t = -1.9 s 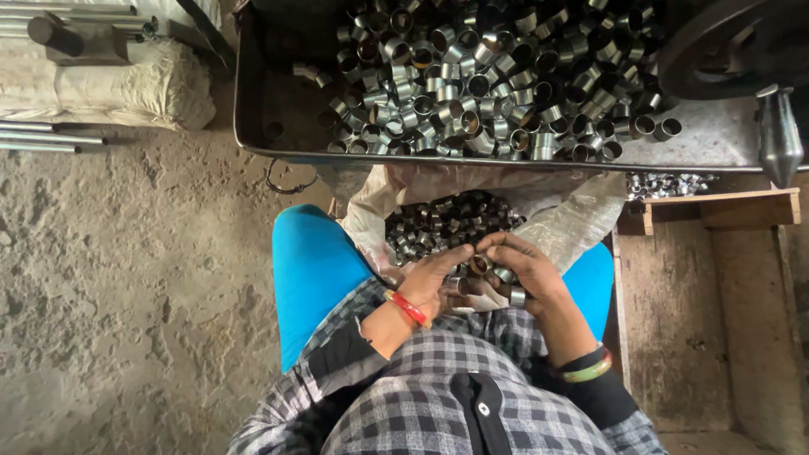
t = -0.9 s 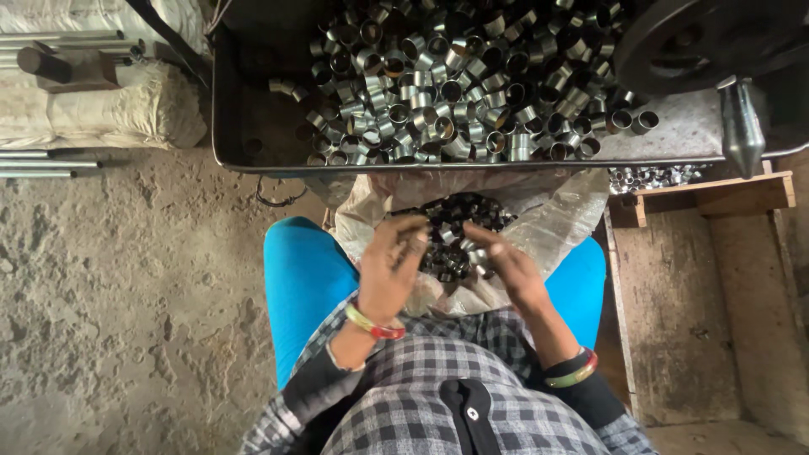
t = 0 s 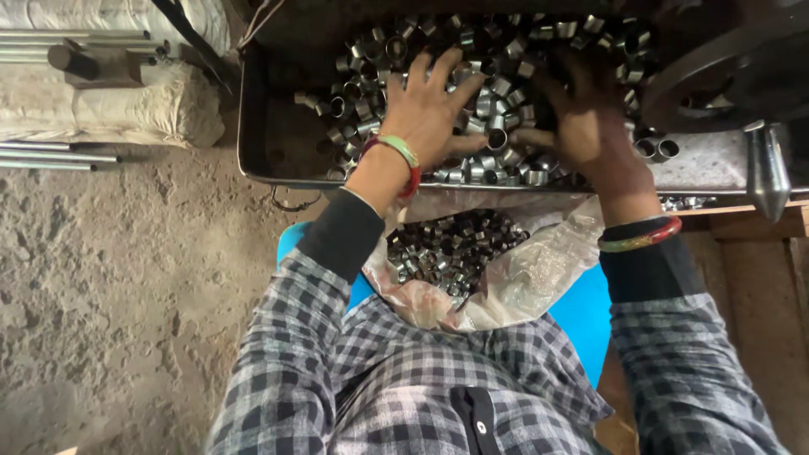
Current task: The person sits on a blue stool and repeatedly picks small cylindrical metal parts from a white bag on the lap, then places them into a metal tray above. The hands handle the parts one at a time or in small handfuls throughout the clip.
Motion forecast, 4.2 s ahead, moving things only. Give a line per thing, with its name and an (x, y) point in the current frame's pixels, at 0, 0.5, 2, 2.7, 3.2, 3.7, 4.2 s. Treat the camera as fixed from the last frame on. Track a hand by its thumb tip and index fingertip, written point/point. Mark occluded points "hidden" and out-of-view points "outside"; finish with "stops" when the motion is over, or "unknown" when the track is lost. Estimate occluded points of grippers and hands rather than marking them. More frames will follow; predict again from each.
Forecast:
handful of metal rings: hidden (617, 51) (514, 256) (504, 264) (498, 262) hidden hidden
handful of metal rings: hidden hidden hidden hidden (412, 249) (413, 254) (405, 265)
left hand: (478, 142)/(475, 73) (386, 56)/(389, 39) (447, 259)/(444, 253) (426, 273)/(429, 268) (417, 251)/(417, 245) (414, 252)/(420, 241) (409, 261)/(420, 250)
right hand: (510, 144)/(528, 72) (601, 60)/(630, 24) (538, 261)/(526, 229) (534, 243)/(508, 242) (543, 237)/(498, 238) (521, 243)/(517, 229) (474, 118)/(498, 35)

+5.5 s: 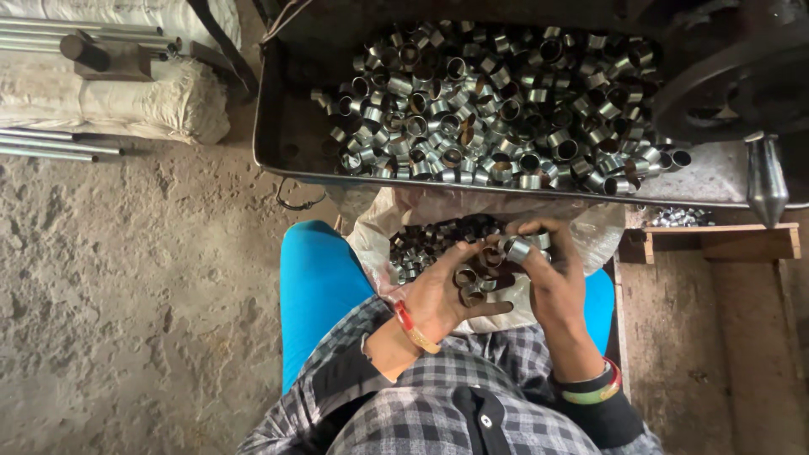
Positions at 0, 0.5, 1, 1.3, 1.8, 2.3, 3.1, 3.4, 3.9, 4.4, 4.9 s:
handful of metal rings: (522, 246) (520, 271) (524, 272) (544, 268) (526, 267) (604, 238) hidden hidden hidden hidden hidden
handful of metal rings: hidden hidden hidden hidden hidden hidden (319, 103) (409, 193) (450, 278) hidden hidden
handful of metal rings: hidden hidden hidden hidden hidden hidden hidden (679, 194) (516, 275) (602, 243) hidden
left hand: (462, 246)/(494, 245) (471, 259)/(493, 253) (462, 249)/(493, 261) (461, 246)/(502, 262) (410, 232)/(421, 226) (383, 153)/(340, 82) (284, 92)/(296, 77) (382, 172)/(401, 164) (454, 286)/(450, 270) (428, 256)/(442, 246) (348, 172)/(330, 114)
right hand: (524, 249)/(527, 229) (525, 267)/(521, 249) (533, 269)/(523, 255) (553, 259)/(539, 247) (560, 257)/(519, 234) (605, 243)/(623, 211) (720, 134)/(731, 122) (684, 200)/(681, 182) (522, 277)/(513, 258) (604, 247)/(598, 226) (650, 163)/(666, 122)

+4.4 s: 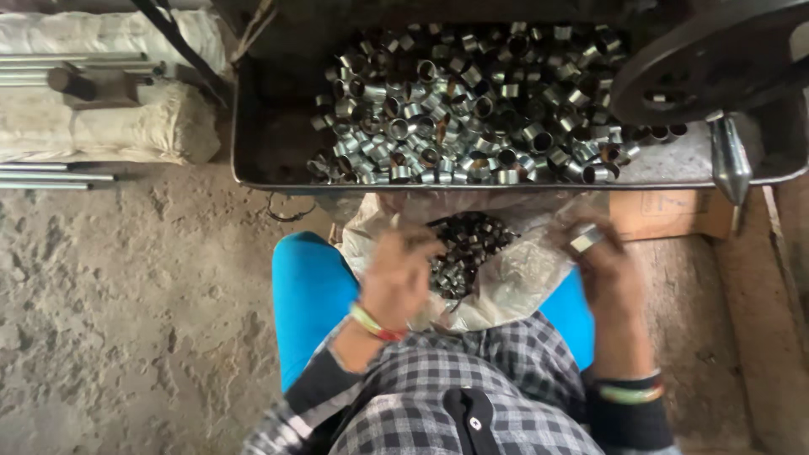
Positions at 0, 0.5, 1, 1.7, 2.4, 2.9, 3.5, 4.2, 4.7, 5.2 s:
handful of metal rings: hidden hidden (300, 137) (441, 275) (442, 288) (439, 290) (458, 307) hidden hidden hidden
handful of metal rings: hidden hidden (689, 144) (537, 278) (497, 281) (460, 304) (465, 321) hidden hidden hidden
left hand: (414, 261)/(427, 250) (333, 184)/(313, 129) (295, 135)/(293, 116) (419, 260)/(446, 257) (428, 279)/(449, 263) (437, 280)/(462, 272) (460, 318)/(472, 302) (427, 287)/(437, 273) (431, 273)/(438, 266) (444, 252)/(477, 260)
right hand: (585, 242)/(579, 222) (630, 157)/(642, 117) (728, 130)/(713, 115) (564, 273)/(519, 251) (511, 279)/(481, 252) (463, 307)/(467, 256) (465, 335)/(479, 315) (614, 158)/(650, 113) (593, 178)/(612, 131) (497, 248)/(494, 216)

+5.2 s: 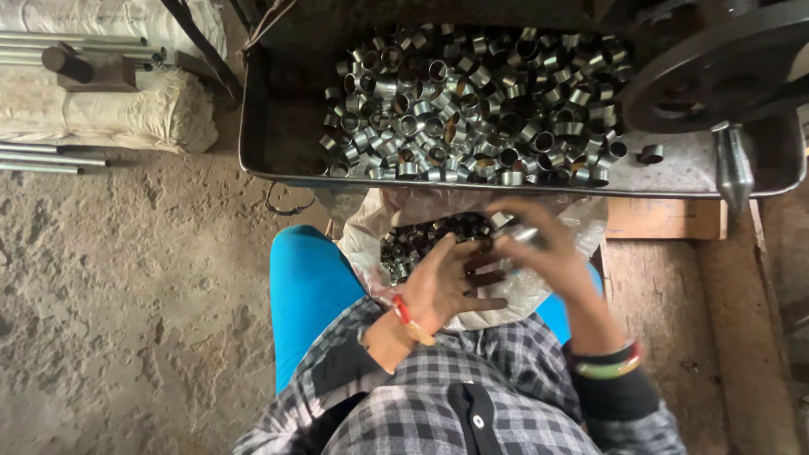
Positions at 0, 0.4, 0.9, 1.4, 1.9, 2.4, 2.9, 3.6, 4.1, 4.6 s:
handful of metal rings: (512, 233) (473, 278) (483, 281) (456, 272) (427, 282) hidden hidden hidden hidden hidden
handful of metal rings: hidden hidden hidden hidden hidden (638, 164) (470, 272) (474, 283) (470, 281) (455, 287)
left hand: (449, 242)/(480, 251) (451, 250)/(472, 252) (473, 274)/(485, 262) (464, 276)/(466, 258) (432, 291)/(435, 275) (441, 285)/(451, 276) (456, 242)/(484, 244) (466, 273)/(477, 268) (450, 264)/(466, 262) (453, 260)/(463, 261)
right hand: (503, 240)/(500, 207) (488, 276)/(482, 241) (494, 273)/(513, 243) (607, 203)/(623, 186) (638, 145)/(635, 111) (640, 147)/(655, 120) (489, 292)/(480, 260) (482, 288)/(489, 260) (478, 282)/(489, 237) (502, 265)/(494, 240)

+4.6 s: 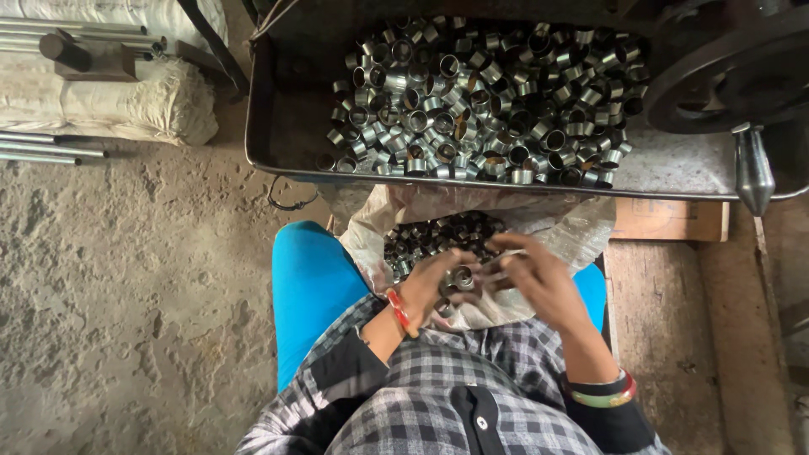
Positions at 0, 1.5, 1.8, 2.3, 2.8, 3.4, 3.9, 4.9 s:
handful of metal rings: hidden (322, 111) (377, 140) (453, 286) (467, 290) (451, 274) hidden hidden
handful of metal rings: hidden (613, 160) (644, 163) (512, 267) (551, 272) (538, 287) (503, 276) hidden
left hand: (459, 255)/(469, 255) (342, 123)/(333, 96) (363, 146)/(367, 117) (440, 247)/(467, 244) (456, 287)/(476, 261) (440, 286)/(452, 249) (438, 285)/(444, 257) (444, 275)/(452, 274)
right hand: (510, 260)/(501, 235) (624, 139)/(644, 124) (642, 160)/(649, 128) (493, 284)/(474, 249) (533, 271)/(529, 256) (546, 258)/(531, 258) (509, 267)/(492, 241) (564, 160)/(595, 114)

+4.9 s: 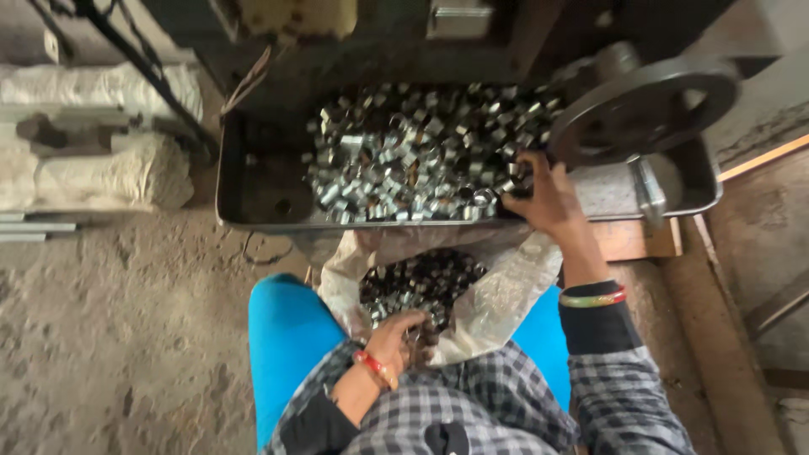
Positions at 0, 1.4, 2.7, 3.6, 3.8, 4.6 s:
handful of metal rings: (521, 179) (437, 307) (427, 332) hidden hidden hidden
handful of metal rings: hidden hidden (498, 209) (439, 310) (439, 318) (431, 315)
left hand: (416, 318)/(423, 316) (421, 299)/(443, 283) (430, 311)/(442, 311) (420, 289)/(446, 292) (430, 307)/(443, 287) (420, 320)/(435, 287)
right hand: (509, 201)/(528, 160) (504, 294)/(497, 278) (474, 238)/(471, 206) (462, 305)/(446, 280) (456, 309)/(452, 293) (554, 281)/(543, 274)

